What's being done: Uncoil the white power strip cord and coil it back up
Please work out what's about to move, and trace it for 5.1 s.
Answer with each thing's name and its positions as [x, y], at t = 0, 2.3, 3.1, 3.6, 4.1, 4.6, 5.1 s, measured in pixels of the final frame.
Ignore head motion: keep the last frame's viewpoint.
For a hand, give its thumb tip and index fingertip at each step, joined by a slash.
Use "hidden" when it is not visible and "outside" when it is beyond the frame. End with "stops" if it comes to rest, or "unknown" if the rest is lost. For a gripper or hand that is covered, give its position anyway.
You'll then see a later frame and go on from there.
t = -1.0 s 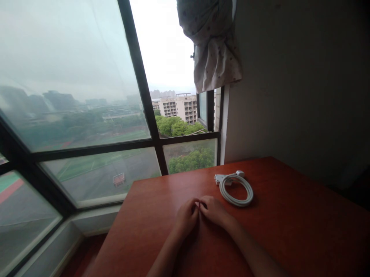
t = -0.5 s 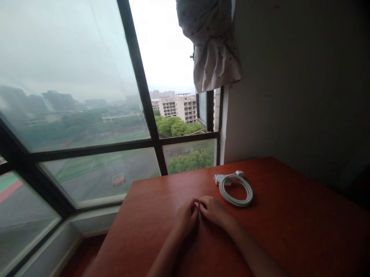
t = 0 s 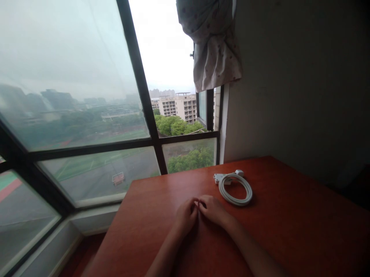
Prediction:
white power strip with cord: [234, 186] [200, 198] [192, 201] [192, 203] [195, 202] [195, 195] [191, 195]

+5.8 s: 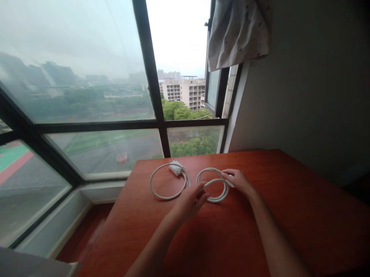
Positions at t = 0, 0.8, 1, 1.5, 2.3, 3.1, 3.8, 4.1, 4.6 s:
white power strip with cord: [191, 179] [183, 174] [183, 174] [182, 175] [183, 174] [183, 171] [199, 183] [197, 175] [199, 175]
left hand: [206, 193]/[208, 189] [141, 172]/[143, 175] [145, 172]/[148, 175] [150, 177]/[149, 175] [175, 179]/[172, 184] [173, 170]/[171, 180] [195, 179]/[192, 188] [180, 170]/[181, 183] [184, 172]/[183, 183]
right hand: [223, 173]/[222, 174] [245, 169]/[244, 170] [241, 170]/[240, 172] [237, 171]/[235, 172] [236, 171]/[233, 172] [234, 168]/[232, 166] [210, 179]/[203, 169] [211, 171]/[206, 171] [209, 176]/[205, 166]

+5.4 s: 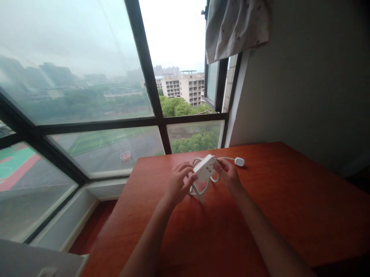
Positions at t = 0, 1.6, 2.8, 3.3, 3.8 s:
white power strip with cord: [204, 171] [224, 169] [221, 177] [211, 173] [204, 164]
left hand: [195, 174]/[196, 172] [220, 170]/[217, 169] unknown
right hand: [216, 163]/[212, 161] [244, 155]/[240, 155] [244, 152]/[238, 156] [246, 155]/[242, 156] [256, 155]/[255, 157]

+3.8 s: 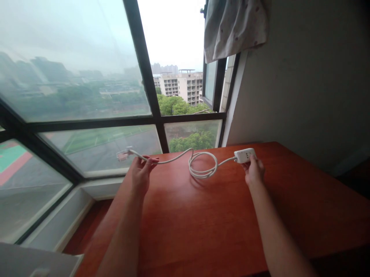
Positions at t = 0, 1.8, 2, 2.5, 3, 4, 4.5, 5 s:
white power strip with cord: [201, 163] [190, 187] [190, 189] [190, 190] [190, 190] [190, 190] [189, 190] [192, 187]
left hand: [156, 159]/[156, 156] [95, 179]/[93, 175] [104, 175]/[105, 170] [130, 169]/[133, 170] [136, 169]/[139, 170] [138, 168]/[141, 169] [146, 168]/[148, 168] [167, 166]/[170, 168]
right hand: [252, 154]/[251, 157] [268, 164]/[274, 162] [262, 164]/[271, 162] [255, 164]/[265, 164] [256, 163]/[265, 165] [219, 165]/[218, 161] [194, 190]/[198, 187] [192, 193]/[194, 178]

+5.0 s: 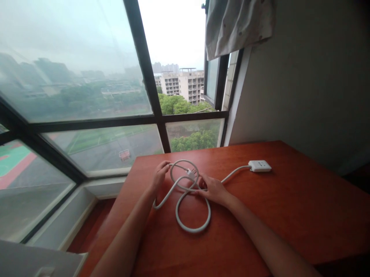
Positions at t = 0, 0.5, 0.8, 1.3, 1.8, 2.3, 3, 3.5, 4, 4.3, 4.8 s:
left hand: [169, 166]/[172, 167] [175, 165]/[177, 172] [181, 176]/[179, 171] [185, 181]/[196, 170] [191, 199]/[200, 196] [187, 217]/[198, 215] [182, 223]/[201, 202] [179, 226]/[200, 206] [180, 228]/[200, 207] [180, 220]/[196, 205] [181, 214]/[196, 194]
right hand: [195, 193]/[196, 178] [195, 192]/[196, 181] [196, 191]/[198, 185] [199, 191]/[199, 189] [201, 190]/[201, 190] [200, 188]/[198, 186] [256, 164]/[266, 164] [247, 163]/[259, 163] [247, 170]/[255, 162] stops

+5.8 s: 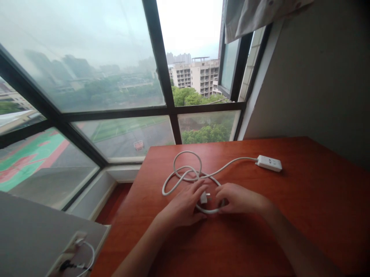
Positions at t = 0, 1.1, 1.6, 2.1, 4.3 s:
white power strip with cord: [202, 178] [203, 182] [202, 181] [220, 183] [203, 188]
left hand: [203, 218]/[211, 188] [191, 200]/[199, 182] [187, 200]/[194, 181] [195, 202]/[205, 190] [196, 202]/[207, 191]
right hand: [222, 213]/[218, 216] [257, 163]/[262, 154] [267, 164]/[272, 155] [306, 142]/[304, 120] unknown

